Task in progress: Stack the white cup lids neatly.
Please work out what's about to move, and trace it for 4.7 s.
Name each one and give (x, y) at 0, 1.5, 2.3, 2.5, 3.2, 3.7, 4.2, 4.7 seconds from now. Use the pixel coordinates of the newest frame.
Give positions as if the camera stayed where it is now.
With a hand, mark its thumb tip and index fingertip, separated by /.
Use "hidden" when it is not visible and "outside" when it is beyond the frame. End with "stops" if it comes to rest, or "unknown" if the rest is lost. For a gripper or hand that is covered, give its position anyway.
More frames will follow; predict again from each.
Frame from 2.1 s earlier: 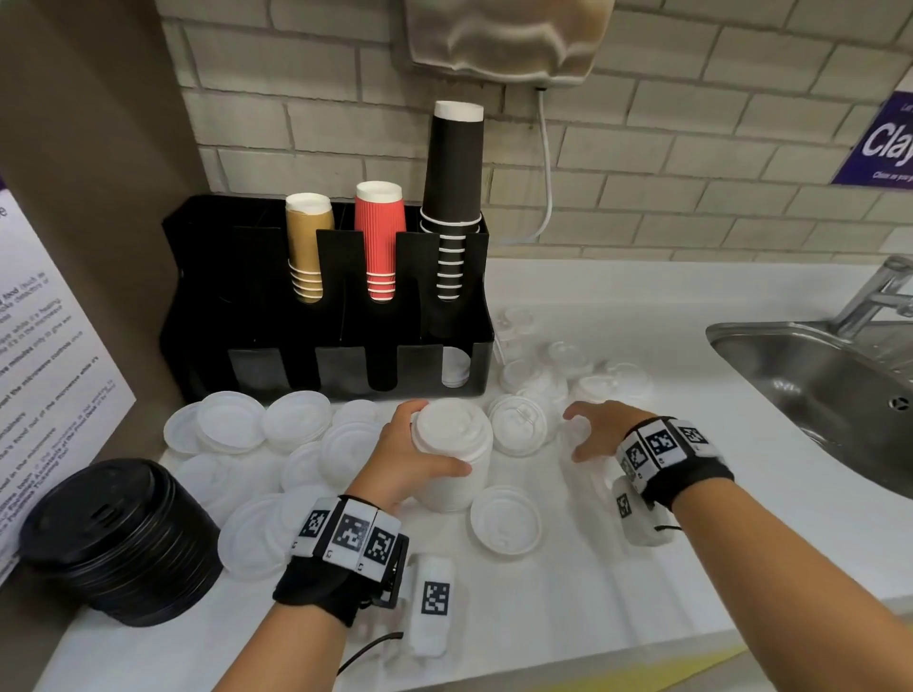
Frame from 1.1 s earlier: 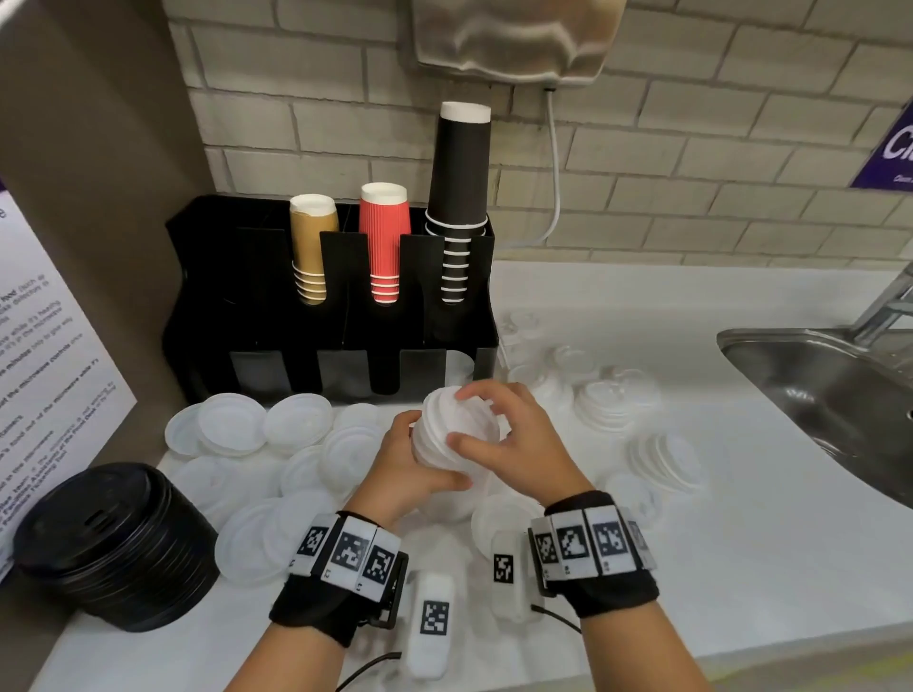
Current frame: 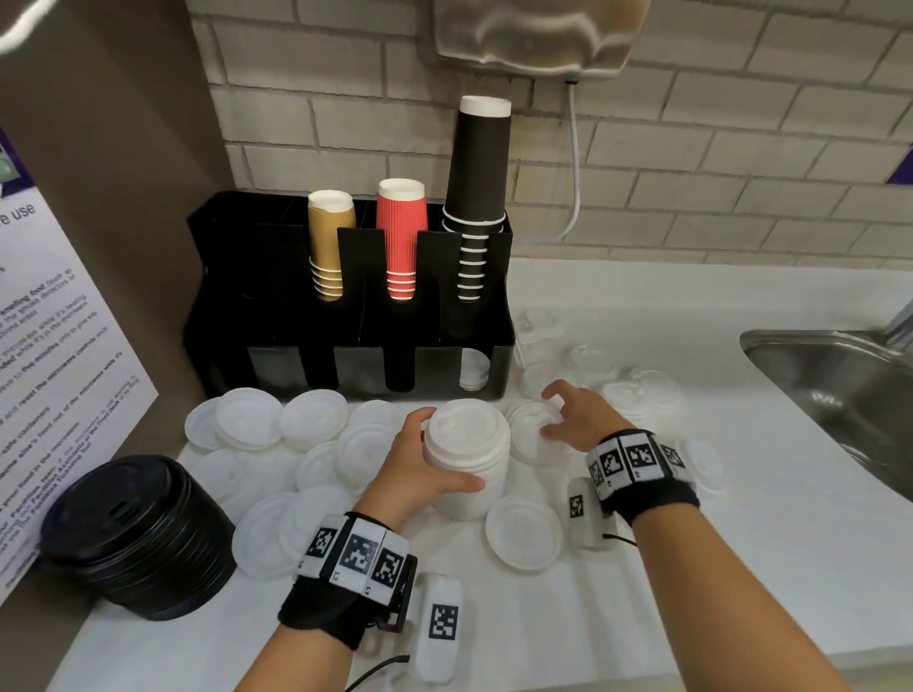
white sip lids, second bunch: (532, 428) (582, 429) (534, 379) (499, 411) (472, 432) stops
white sip lids, third bunch: (703, 464) (703, 464) (703, 464) (703, 464) (703, 464) (703, 464) (703, 464) (641, 381)
right hand: (542, 432)/(546, 398) (590, 450)/(562, 399) (524, 397)/(530, 356) (492, 433)/(499, 387) (458, 460)/(449, 418) (587, 411)/(601, 377) (683, 493)/(656, 441) (620, 397)/(640, 342)

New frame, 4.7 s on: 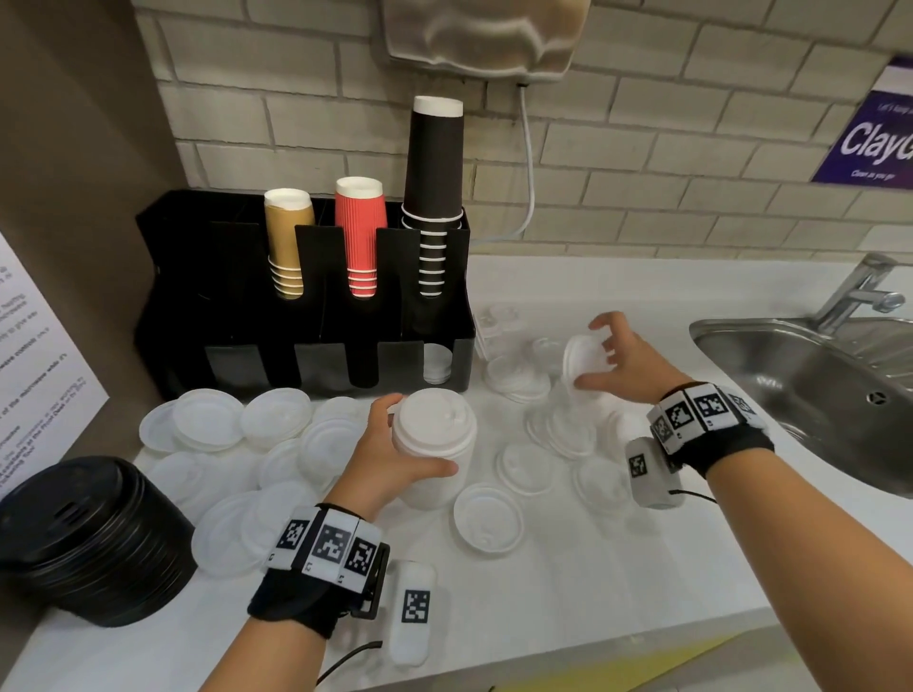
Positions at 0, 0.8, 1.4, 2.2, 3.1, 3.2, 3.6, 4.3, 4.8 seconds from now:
white sip lids, third bunch: (585, 362) (427, 412) (433, 415) (435, 413) (435, 413) (435, 413) hidden hidden hidden
white sip lids, fourth bunch: (575, 386) (575, 386) (575, 386) (575, 386) (567, 381) (560, 367) (449, 381) (428, 410) (432, 409)
right hand: (574, 383)/(591, 330) (428, 436)/(409, 369) (428, 438)/(422, 370) (556, 400)/(571, 368) (555, 394)/(564, 361) (549, 375)/(558, 341) (448, 408)/(429, 354) (416, 438)/(410, 396) (498, 338)/(498, 326)

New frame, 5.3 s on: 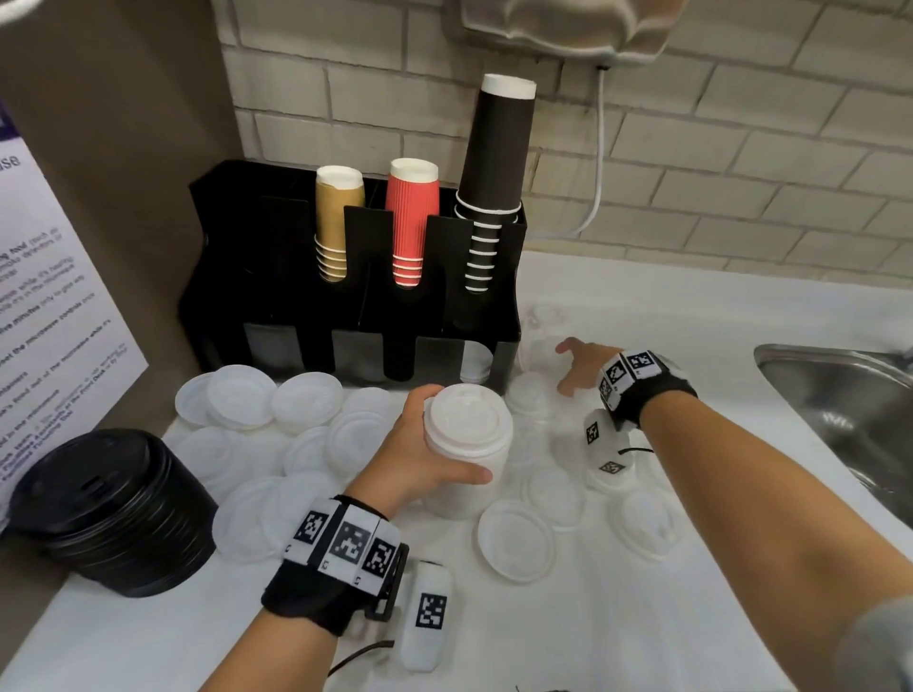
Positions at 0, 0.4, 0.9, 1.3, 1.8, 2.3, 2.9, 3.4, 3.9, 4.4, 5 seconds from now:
white sip lids, fifth bunch: (535, 392) (531, 388) (521, 379) (509, 367) (469, 411) (471, 416) (468, 415) (468, 415) (468, 415) hidden hidden
white sip lids, sixth bunch: (663, 396) (663, 396) (663, 396) (663, 396) (663, 396) (663, 396) hidden hidden (569, 359) (469, 406) (470, 416)
right hand: (566, 391)/(562, 349) (538, 427)/(530, 362) (598, 374)/(577, 300) (494, 383)/(514, 344) (459, 442)/(469, 381) (462, 456)/(469, 383) (616, 370)/(641, 370) (613, 412)/(629, 371) (564, 381)/(567, 326) (478, 422)/(449, 382) (473, 446)/(441, 400)

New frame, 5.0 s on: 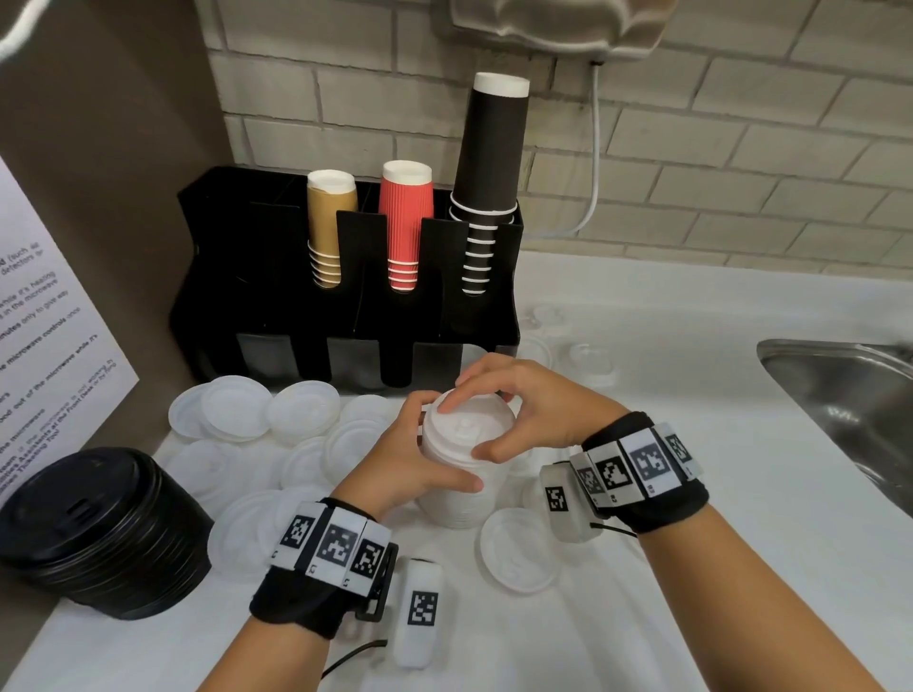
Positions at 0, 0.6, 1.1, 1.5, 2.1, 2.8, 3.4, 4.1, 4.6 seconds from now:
white sip lids, seventh bunch: (591, 362) (583, 352) (578, 346) (574, 342) (472, 410) (474, 418) (469, 413) stops
white sip lids, eighth bunch: (532, 354) (532, 354) (532, 354) (532, 354) (532, 354) (532, 354) (523, 344) (518, 337) (553, 328)
left hand: (480, 484)/(452, 398) (477, 490)/(446, 389) (477, 488)/(447, 390) (477, 488)/(444, 392) (482, 473)/(451, 393) (484, 483)/(456, 396) (458, 413)/(445, 369) (446, 415)/(431, 379) (446, 415)/(433, 381)
right hand: (472, 455)/(439, 409) (577, 375)/(593, 369) (571, 395)/(596, 371) (564, 328)/(569, 322) (468, 429)/(464, 396) (464, 460)/(456, 415) (533, 340)/(505, 331) (507, 360)/(522, 336) (549, 356)/(551, 311)

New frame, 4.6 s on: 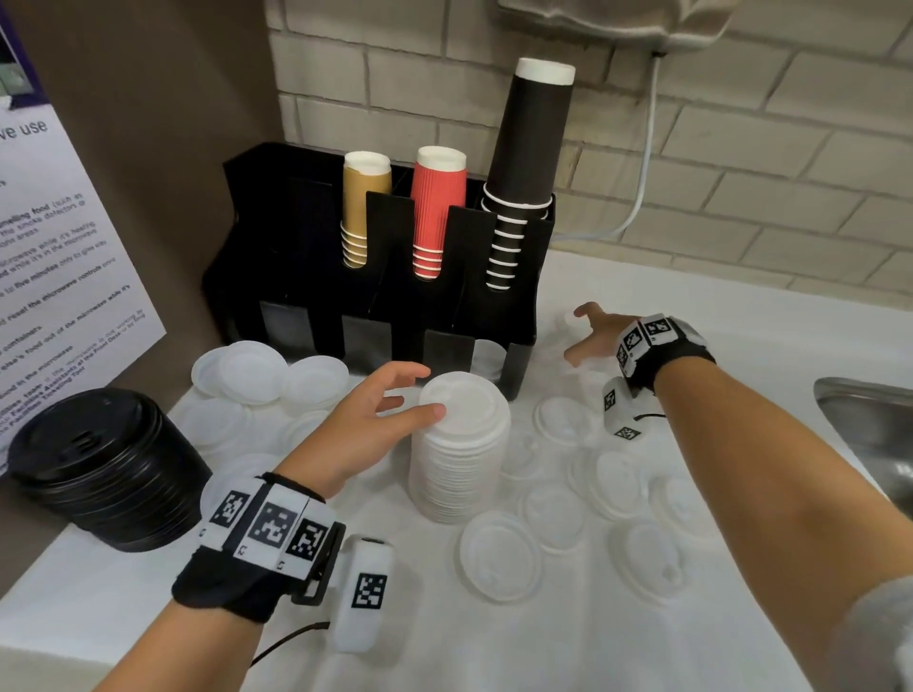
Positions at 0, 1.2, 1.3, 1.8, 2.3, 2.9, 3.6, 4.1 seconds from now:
tall stack of white lids: (458, 447) (458, 447) (458, 447) (458, 447) (458, 447) (453, 445) (456, 380) (299, 284)
white sip lids, eighth bunch: (576, 334) (464, 407) (462, 406) (461, 411) (460, 400) (457, 397) (463, 323) (281, 208)
left hand: (439, 404)/(432, 369) (476, 462)/(453, 379) (478, 463)/(453, 378) (472, 470)/(452, 383) (415, 377)/(422, 398) (431, 382)/(446, 428) (462, 429)/(439, 355) (349, 349)/(291, 268)
right hand: (566, 362)/(577, 316) (454, 429)/(485, 375) (450, 435)/(476, 380) (451, 443)/(460, 391) (508, 384)/(499, 406) (478, 393)/(480, 422) (494, 320)/(465, 361) (395, 326)/(398, 327)

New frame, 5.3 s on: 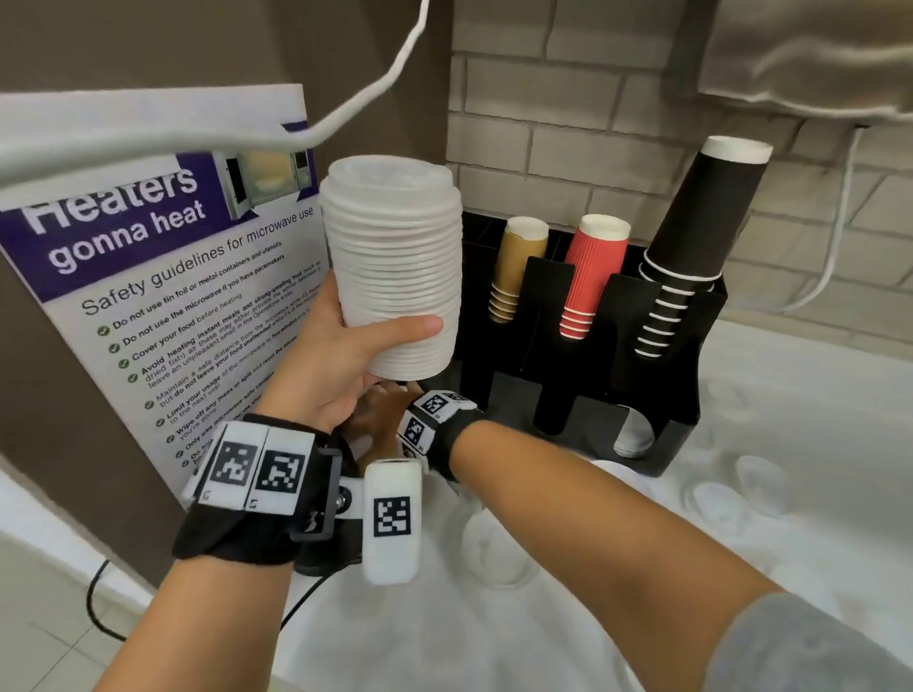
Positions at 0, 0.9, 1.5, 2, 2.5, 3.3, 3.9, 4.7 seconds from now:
tall stack of white lids: (395, 267) (432, 289) (462, 325) (419, 381) (380, 421) (382, 416) (370, 412) (370, 412)
white sip lids, eighth bunch: (389, 183) (433, 214) (465, 252) (413, 326) (372, 374) (367, 381) stops
small white lids bunch: (633, 434) (633, 434) (633, 434) (633, 434) (633, 434) (633, 434) (638, 410) (646, 374)
flat white lids pile: hidden (468, 450) (509, 465) stops
left hand: (441, 329)/(402, 261) (466, 353)/(429, 278) (499, 387)/(431, 277) (429, 329)/(399, 308) (383, 358)/(362, 372) (424, 358)/(405, 352) (533, 405)/(538, 389) (536, 388)/(533, 361)
right hand: (380, 456)/(363, 425) (437, 447)/(427, 418) (484, 405)/(478, 331) (444, 451)/(442, 381) (409, 469)/(412, 426) (461, 395)/(460, 369) (601, 420)/(610, 393) (659, 352)/(638, 329)

